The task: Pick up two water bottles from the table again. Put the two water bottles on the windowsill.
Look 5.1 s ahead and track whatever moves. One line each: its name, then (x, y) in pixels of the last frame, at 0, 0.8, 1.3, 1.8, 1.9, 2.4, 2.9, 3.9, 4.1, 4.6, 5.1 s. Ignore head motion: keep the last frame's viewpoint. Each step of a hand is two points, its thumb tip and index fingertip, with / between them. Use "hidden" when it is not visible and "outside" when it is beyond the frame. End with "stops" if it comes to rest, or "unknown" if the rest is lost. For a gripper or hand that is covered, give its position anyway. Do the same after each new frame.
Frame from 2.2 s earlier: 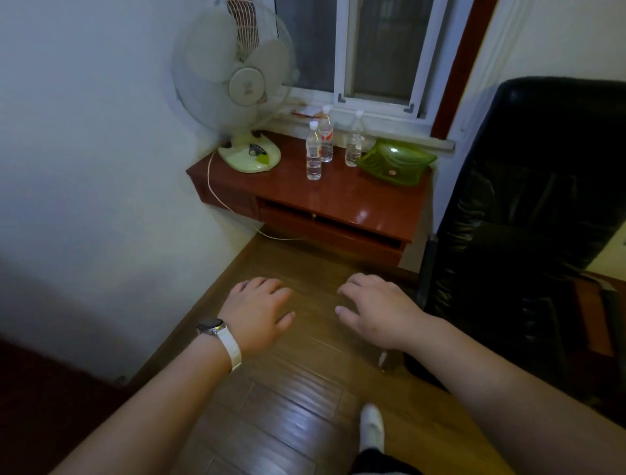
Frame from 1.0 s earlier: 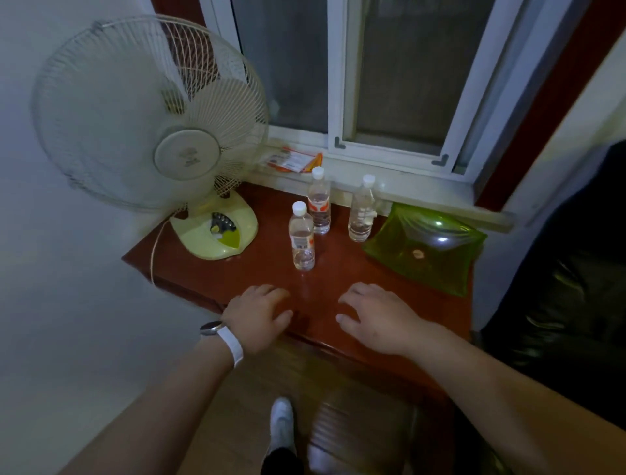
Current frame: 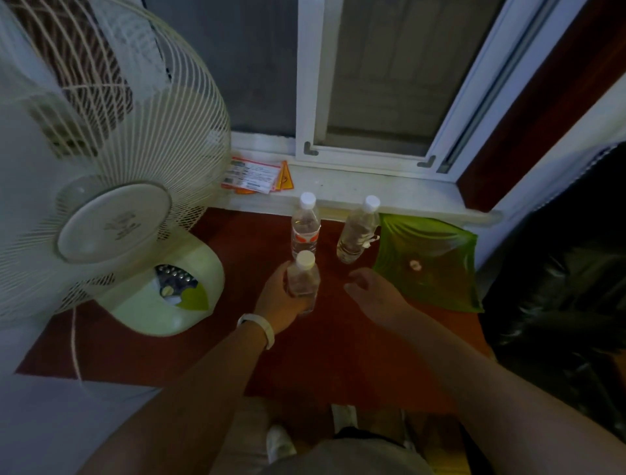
water bottle with red and white label: (303, 281) (317, 252) (313, 246) (321, 239) (325, 246) (387, 289) outside hidden hidden hidden hidden
clear water bottle with label torn off: (358, 231) (358, 229) (354, 226) (384, 227) (390, 237) (466, 334) outside hidden hidden hidden hidden
left hand: (316, 298)/(305, 265) (335, 255)/(319, 240) (332, 251)/(317, 233) (338, 253)/(324, 220) (339, 260)/(325, 224) (394, 316)/(397, 272) outside unknown
right hand: (345, 284)/(349, 276) (353, 224)/(367, 217) (350, 222)/(360, 216) (374, 227)/(393, 214) (379, 236)/(399, 223) (457, 338)/(485, 318) outside unknown

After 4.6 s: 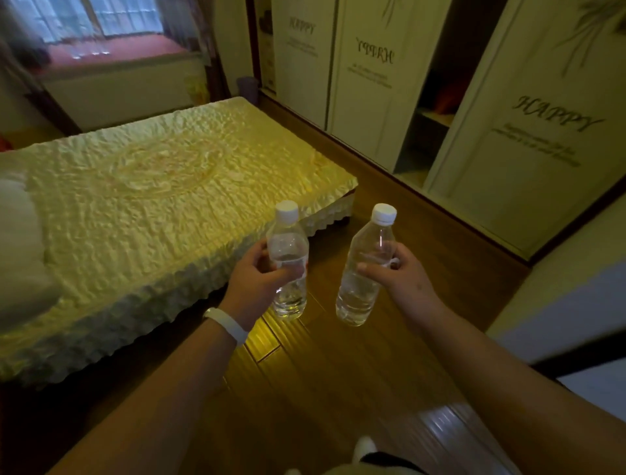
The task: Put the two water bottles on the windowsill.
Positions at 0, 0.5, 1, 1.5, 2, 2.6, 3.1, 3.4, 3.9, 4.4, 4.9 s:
water bottle with red and white label: (288, 261) (358, 190) (404, 138) (403, 109) (407, 83) (432, 73) (418, 67) (401, 57) (365, 38) (343, 31) (324, 27)
clear water bottle with label torn off: (366, 266) (412, 202) (460, 156) (442, 123) (442, 97) (460, 83) (446, 73) (426, 61) (388, 39) (359, 33) (339, 27)
left hand: (303, 269)/(290, 243) (369, 195)/(360, 176) (412, 142)/(405, 132) (409, 111)/(406, 103) (412, 87)/(411, 77) (437, 76)/(431, 68) (422, 68)/(416, 63) (405, 58)/(401, 53) (370, 39)/(362, 35) (348, 32)/(340, 29) (328, 29)/(321, 24)
right hand: (360, 267)/(369, 251) (408, 201)/(414, 191) (456, 154)/(462, 145) (438, 119)/(445, 116) (438, 94)/(446, 91) (457, 80)/(463, 77) (443, 71)/(447, 69) (422, 61)/(426, 57) (385, 39)/(387, 34) (358, 29)/(355, 29) (338, 25)/(335, 24)

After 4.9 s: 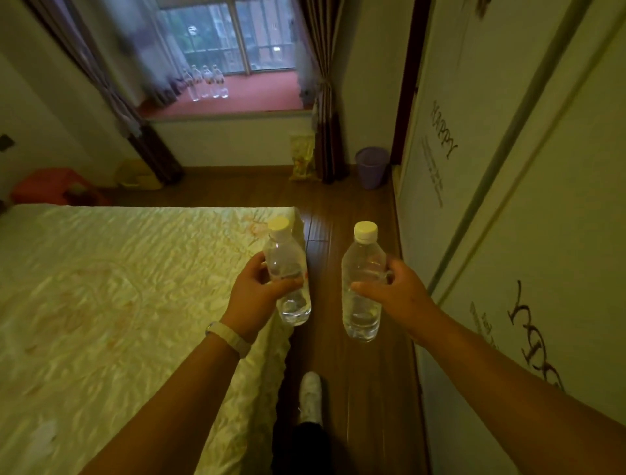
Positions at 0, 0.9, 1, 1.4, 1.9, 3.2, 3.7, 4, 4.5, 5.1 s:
water bottle with red and white label: (287, 271) (275, 128) (278, 124) (306, 91) (304, 71) (246, 49) (225, 47) (203, 51) (162, 48) (159, 54)
clear water bottle with label torn off: (363, 282) (325, 140) (326, 134) (344, 99) (340, 75) (269, 51) (248, 46) (225, 52) (188, 45) (180, 54)
left hand: (297, 284)/(286, 254) (283, 133)/(279, 121) (284, 130)/(281, 117) (311, 96)/(306, 86) (309, 76)/(304, 69) (251, 54)/(244, 48) (230, 49)/(220, 48) (207, 53)/(200, 52) (168, 50)/(161, 48) (164, 57)/(157, 55)
right hand: (351, 281)/(363, 256) (318, 138)/(327, 130) (319, 134)/(327, 125) (338, 98)/(344, 90) (336, 74)/(339, 68) (267, 50)/(267, 47) (246, 46)/(245, 43) (223, 51)/(222, 49) (185, 46)/(185, 43) (177, 54)/(178, 51)

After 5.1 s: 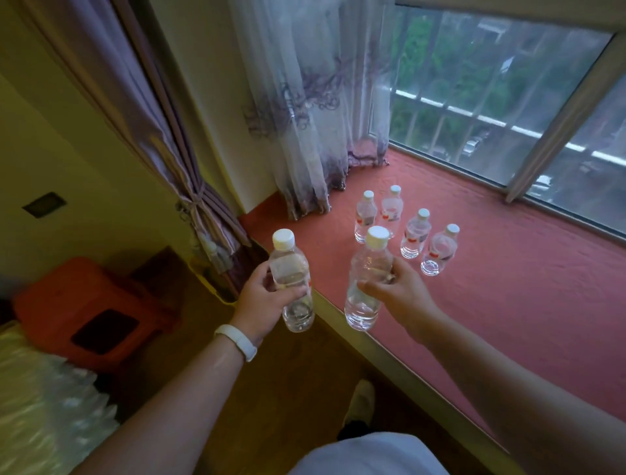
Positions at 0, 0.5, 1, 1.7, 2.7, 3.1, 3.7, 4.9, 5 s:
water bottle with red and white label: (291, 280) (346, 200) (367, 193) (383, 228) (379, 214) (379, 214) (379, 214) hidden hidden
clear water bottle with label torn off: (369, 279) (396, 221) (402, 213) (410, 247) (406, 253) (406, 253) hidden hidden hidden
left hand: (305, 289)/(292, 262) (353, 217)/(347, 191) (369, 208)/(373, 189) (386, 242)/(385, 222) (374, 225)/(376, 216) (364, 207)/(375, 199) (417, 258)/(437, 251) unknown
right hand: (357, 285)/(368, 260) (386, 225)/(397, 210) (391, 215)/(410, 209) (399, 250)/(414, 245) (406, 251)/(425, 254) (409, 235)/(425, 238) (460, 315)/(487, 328) unknown

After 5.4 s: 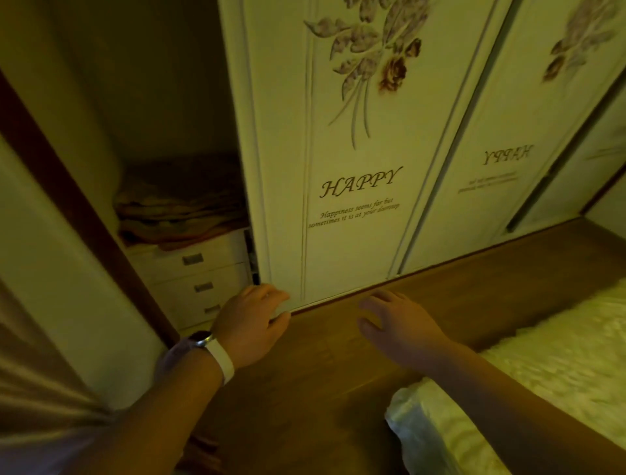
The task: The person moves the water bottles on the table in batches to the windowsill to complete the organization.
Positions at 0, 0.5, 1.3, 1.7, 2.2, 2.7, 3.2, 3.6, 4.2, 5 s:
left hand: (287, 310)/(287, 293) (347, 245)/(346, 234) (437, 190)/(437, 186) (462, 173)/(465, 172) (505, 169)/(509, 171) (587, 172)/(590, 173) (617, 170)/(621, 171) outside outside outside
right hand: (358, 318)/(357, 309) (399, 257)/(398, 250) (473, 206)/(474, 205) (485, 182)/(490, 186) (533, 178)/(537, 184) (622, 186)/(625, 193) outside outside outside outside

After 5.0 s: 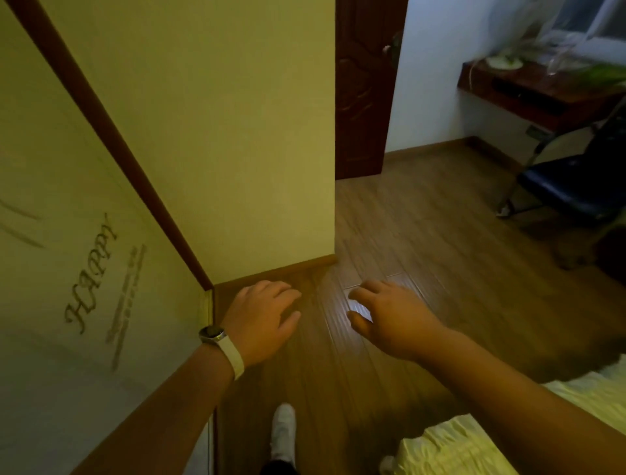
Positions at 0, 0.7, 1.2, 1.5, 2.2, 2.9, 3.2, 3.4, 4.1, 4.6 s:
left hand: (298, 309)/(301, 289) (307, 202)/(314, 195) (373, 167)/(376, 165) (425, 138)/(427, 137) (445, 101)/(448, 101) (460, 80)/(461, 79) (485, 69)/(486, 68) (499, 62)/(499, 61) (504, 48)/(506, 48) (513, 40)/(516, 41)
right hand: (347, 313)/(345, 293) (322, 205)/(332, 201) (392, 174)/(398, 174) (446, 148)/(452, 146) (465, 110)/(471, 113) (478, 82)/(482, 85) (504, 69)/(508, 71) (517, 60)/(519, 63) (516, 48)/(519, 51) (528, 38)/(530, 42)

